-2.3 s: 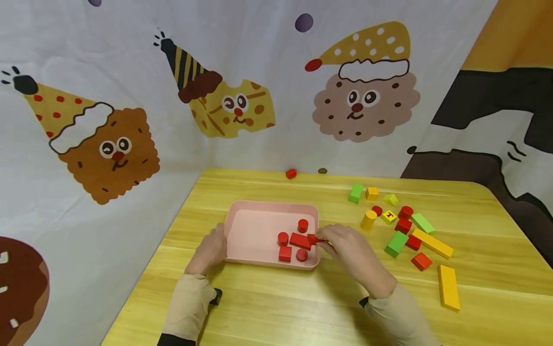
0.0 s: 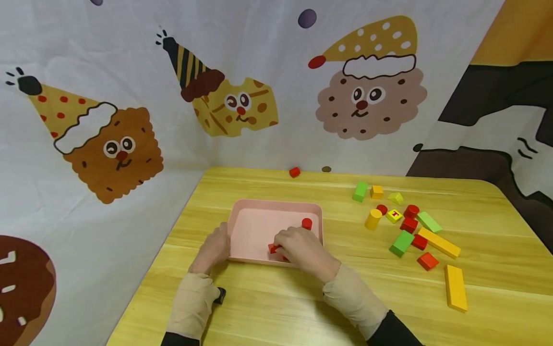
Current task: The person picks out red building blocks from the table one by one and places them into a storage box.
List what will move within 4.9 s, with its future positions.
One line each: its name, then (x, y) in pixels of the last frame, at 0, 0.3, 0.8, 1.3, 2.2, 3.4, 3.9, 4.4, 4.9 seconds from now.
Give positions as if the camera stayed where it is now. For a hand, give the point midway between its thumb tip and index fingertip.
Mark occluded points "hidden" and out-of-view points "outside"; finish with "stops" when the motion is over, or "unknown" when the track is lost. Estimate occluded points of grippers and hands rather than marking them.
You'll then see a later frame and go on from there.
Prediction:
right hand: (278, 252) (276, 254) (275, 254) (275, 254) (275, 257) (291, 248) (303, 247) (321, 245) (347, 246)

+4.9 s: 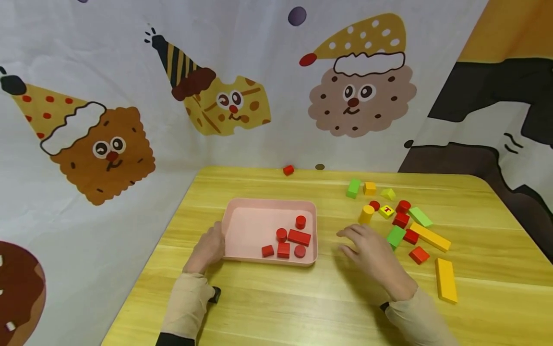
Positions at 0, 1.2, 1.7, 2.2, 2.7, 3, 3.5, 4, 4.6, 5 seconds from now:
bright red block: (419, 255) (419, 255) (419, 255) (419, 255) (419, 254) (419, 254) (419, 251) (411, 244) (391, 231) (382, 226)
right hand: (340, 243) (395, 256) (413, 259) (422, 260) (421, 257) (422, 258) (421, 252) (414, 247) (394, 233) (384, 229)

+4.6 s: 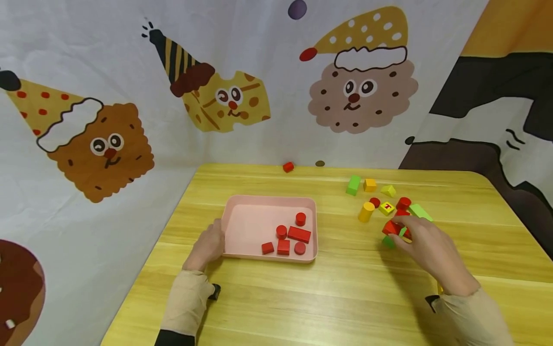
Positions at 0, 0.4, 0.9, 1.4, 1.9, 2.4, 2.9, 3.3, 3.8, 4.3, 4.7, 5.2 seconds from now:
bright red block: (391, 229) (382, 224) (367, 218) (356, 216) (341, 216) (328, 214) (315, 214) (308, 214) (300, 213) (294, 213) (288, 213) (283, 214)
right hand: (394, 231) (385, 227) (370, 221) (357, 219) (342, 218) (329, 217) (315, 217) (307, 220) (301, 218) (295, 217) (288, 215) (282, 217)

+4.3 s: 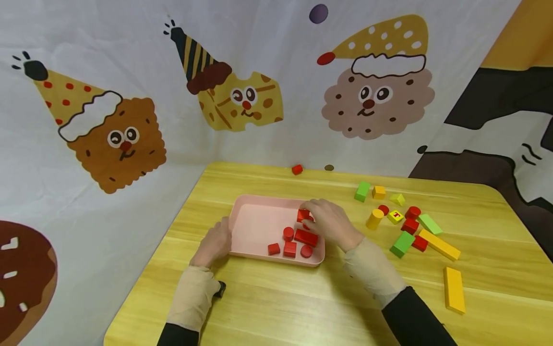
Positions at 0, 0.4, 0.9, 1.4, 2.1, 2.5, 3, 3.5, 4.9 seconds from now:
bright red block: (303, 215) (297, 215) (292, 216) (290, 219) stops
right hand: (304, 219) (296, 217) (291, 219) (290, 220) (292, 223) (291, 221) (298, 216) (310, 218) (377, 235)

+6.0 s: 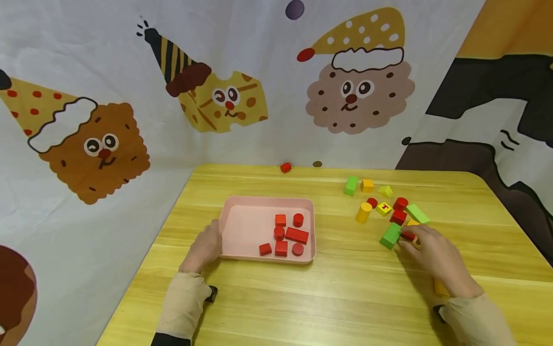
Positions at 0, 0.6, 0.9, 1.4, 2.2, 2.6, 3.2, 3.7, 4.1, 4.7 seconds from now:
dark red cube: (408, 235) (409, 231) (409, 231) (408, 232) (411, 237) (413, 237) (397, 227) (376, 222) (359, 222) (331, 222)
right hand: (404, 238) (410, 235) (409, 235) (407, 236) (411, 239) (413, 238) (396, 231) (376, 225) (359, 226) (331, 226)

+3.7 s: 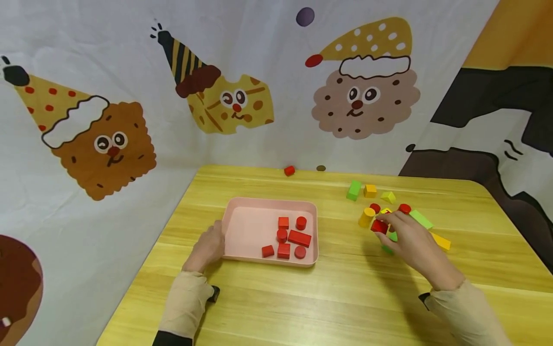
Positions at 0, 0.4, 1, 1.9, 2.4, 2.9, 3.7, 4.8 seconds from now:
dark red cube: (379, 227) (363, 226) (335, 226) (299, 229) (281, 233) (269, 234) (263, 235) (264, 235)
right hand: (379, 230) (362, 230) (334, 229) (297, 233) (280, 237) (267, 238) stops

